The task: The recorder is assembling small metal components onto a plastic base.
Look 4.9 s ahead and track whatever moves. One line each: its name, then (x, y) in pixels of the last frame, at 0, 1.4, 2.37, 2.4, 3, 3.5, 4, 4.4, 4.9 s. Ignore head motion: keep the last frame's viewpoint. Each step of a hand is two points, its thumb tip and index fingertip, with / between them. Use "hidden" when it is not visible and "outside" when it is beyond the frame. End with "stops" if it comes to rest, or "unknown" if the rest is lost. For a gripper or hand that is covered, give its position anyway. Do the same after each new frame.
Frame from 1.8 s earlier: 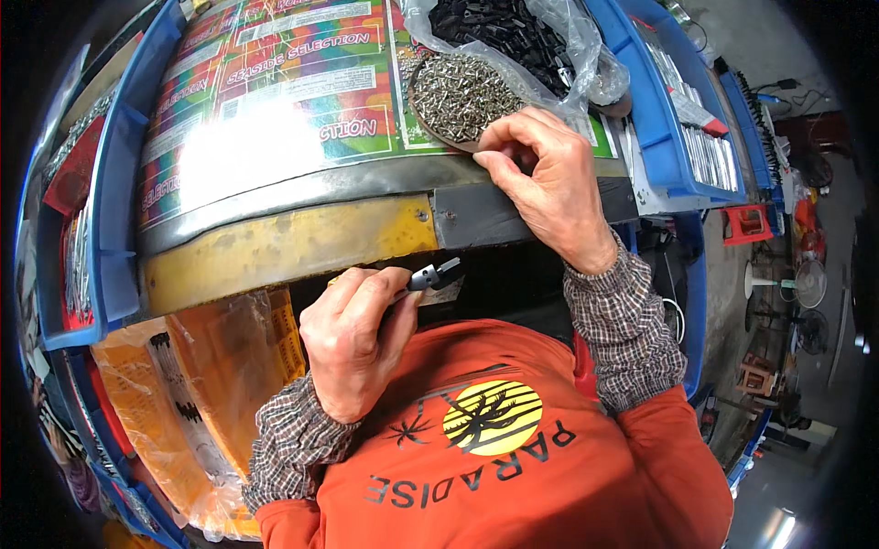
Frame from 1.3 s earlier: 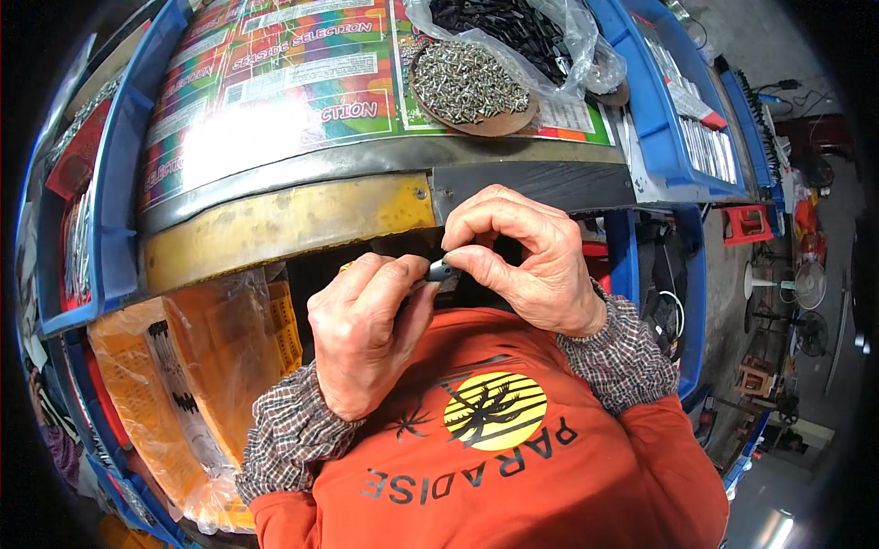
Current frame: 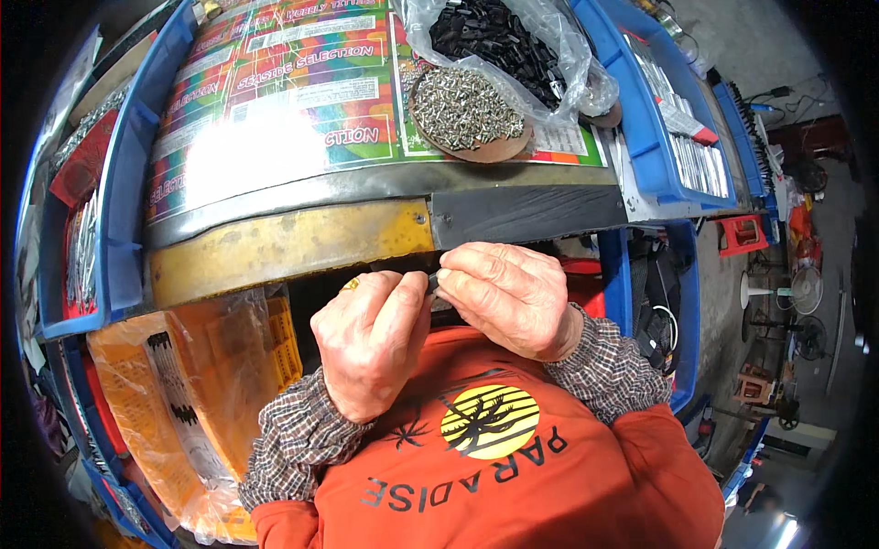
metal compass assembly with black plastic head: (433, 281) (409, 256) (427, 276) (427, 277) (422, 263) (327, 109) outside outside outside
left hand: (417, 297)/(421, 275) (386, 273)/(388, 258) (417, 295)/(411, 276) (417, 296)/(411, 277) (407, 284)/(405, 264) (311, 120)/(305, 112) outside outside outside
right hand: (454, 290)/(453, 276) (480, 167)/(486, 150) (447, 274)/(454, 261) (446, 275)/(454, 262) (448, 278)/(445, 258) (491, 207)/(501, 191) (488, 242)/(499, 215) (492, 263)/(496, 229) (488, 264)/(494, 235)

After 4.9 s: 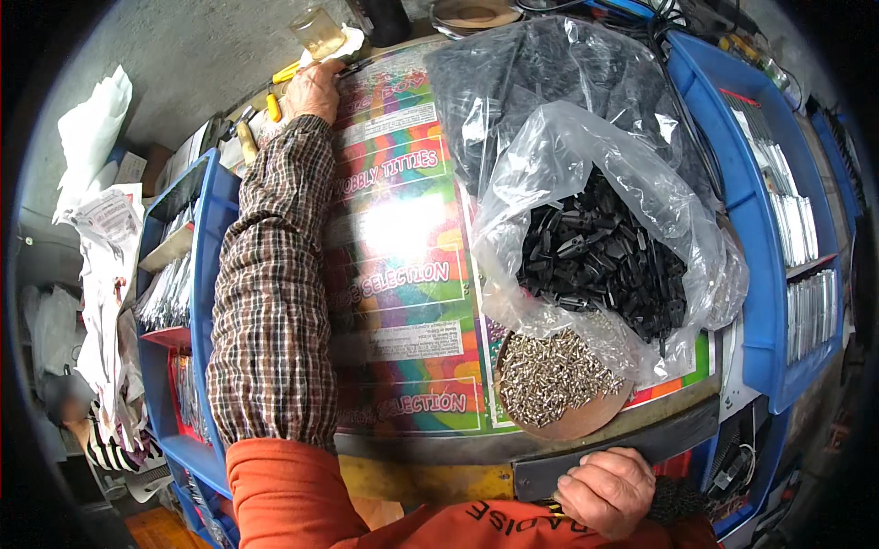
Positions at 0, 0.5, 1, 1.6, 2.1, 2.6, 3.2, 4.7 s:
silver metal compass leg: hidden hidden hidden hidden hidden hidden (155, 337) (389, 501)
left hand: (333, 76)/(339, 65) (288, 100)/(291, 105) (182, 336)/(181, 333) (202, 346)/(202, 337) (213, 332)/(210, 323) (189, 345)/(186, 338) (172, 357)/(171, 354) (408, 511)/(414, 513)
right hand: (558, 491)/(563, 485) (569, 471)/(568, 466) (575, 452)/(578, 452) (581, 443)/(580, 446) (571, 442)/(574, 449) (725, 428)/(734, 433) (781, 300)/(780, 279) (796, 371)/(802, 356)

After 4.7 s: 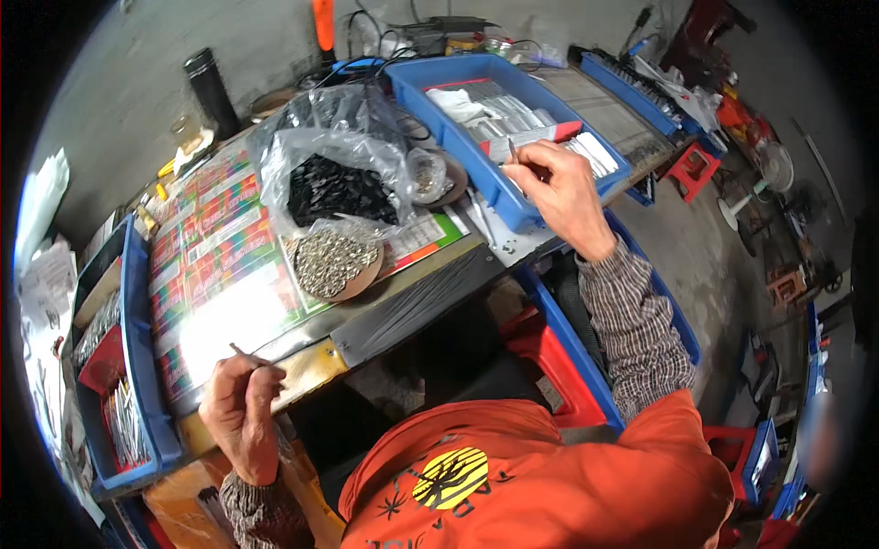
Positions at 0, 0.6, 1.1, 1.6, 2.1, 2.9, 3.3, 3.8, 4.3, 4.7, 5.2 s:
silver metal compass leg: (244, 354) (333, 366) (350, 373) (352, 370) (355, 368) (369, 411) (356, 351) (344, 348) (330, 344) (331, 355) (344, 365)
silver metal compass leg: (512, 151) (376, 357) (361, 373) (366, 373) (366, 371) (373, 407) (361, 352) (349, 351) (334, 347) (335, 359) (348, 369)
black plastic compass head: hidden hidden hidden hidden hidden hidden hidden hidden hidden (377, 182) (373, 319)
left hand: (262, 370)/(267, 372) (339, 380)/(337, 370) (351, 385)/(353, 373) (355, 384)/(359, 371) (357, 379)/(360, 369) (372, 399)/(380, 398) (369, 364)/(360, 353) (345, 360)/(338, 352) (329, 360)/(323, 349) (330, 367)/(323, 360) (343, 379)/(336, 370)
right hand: (511, 168)/(518, 162) (382, 380)/(354, 353) (368, 391)/(339, 355) (372, 392)/(341, 352) (374, 392)/(343, 350) (375, 383)/(367, 379) (361, 345)/(356, 335) (374, 206)/(371, 198) (367, 193)/(372, 181) (372, 187)/(372, 170) (387, 310)/(372, 302)

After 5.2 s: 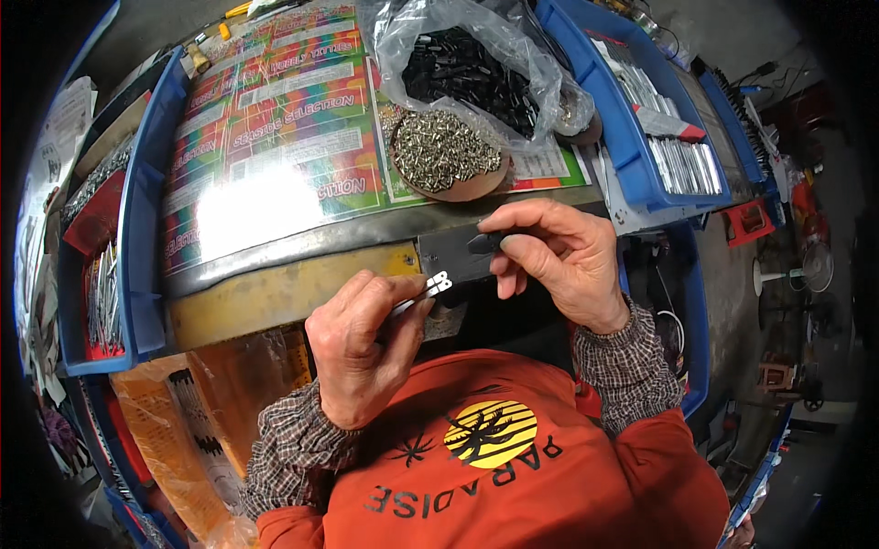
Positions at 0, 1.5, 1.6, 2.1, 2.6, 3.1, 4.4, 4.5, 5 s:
silver metal compass leg: (424, 287) (447, 350) (447, 353) hidden hidden hidden hidden hidden hidden
silver metal compass leg: (429, 294) (447, 356) (448, 359) hidden hidden hidden hidden hidden hidden
black plastic compass head: (486, 243) (460, 347) (460, 352) (462, 357) (463, 357) (457, 360) (456, 352) (455, 352) (456, 336)
left hand: (416, 305)/(415, 291) (442, 360)/(446, 344) (442, 363)/(446, 350) (443, 373)/(446, 359) (444, 372)/(447, 358) (440, 370)/(441, 357) (437, 363)/(437, 350) (435, 363)/(436, 350) (436, 348)/(436, 332)
right hand: (512, 238)/(491, 222) (473, 334)/(458, 336) (471, 340)/(459, 340) (465, 365)/(459, 345) (462, 362)/(460, 348) (461, 364)/(454, 351) (458, 357)/(455, 342) (457, 359)/(456, 342) (461, 342)/(457, 320)

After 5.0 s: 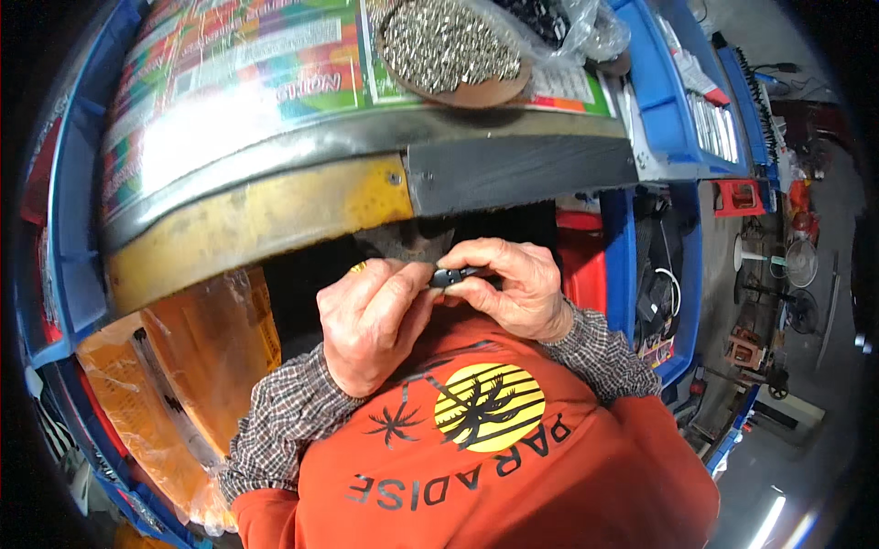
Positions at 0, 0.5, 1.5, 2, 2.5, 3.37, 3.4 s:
black plastic compass head: (448, 277) (434, 238) (412, 234) (412, 248) (426, 271) stops
left hand: (421, 291)/(424, 272) (401, 260)/(404, 235) (384, 260)/(381, 237) (387, 273)/(384, 251) (414, 282)/(411, 264) stops
right hand: (454, 285)/(451, 258) (507, 143)/(512, 113) (487, 111)/(494, 100) (481, 148)/(486, 137) (433, 259)/(436, 241) (454, 261)/(451, 245) (454, 260)/(450, 245)

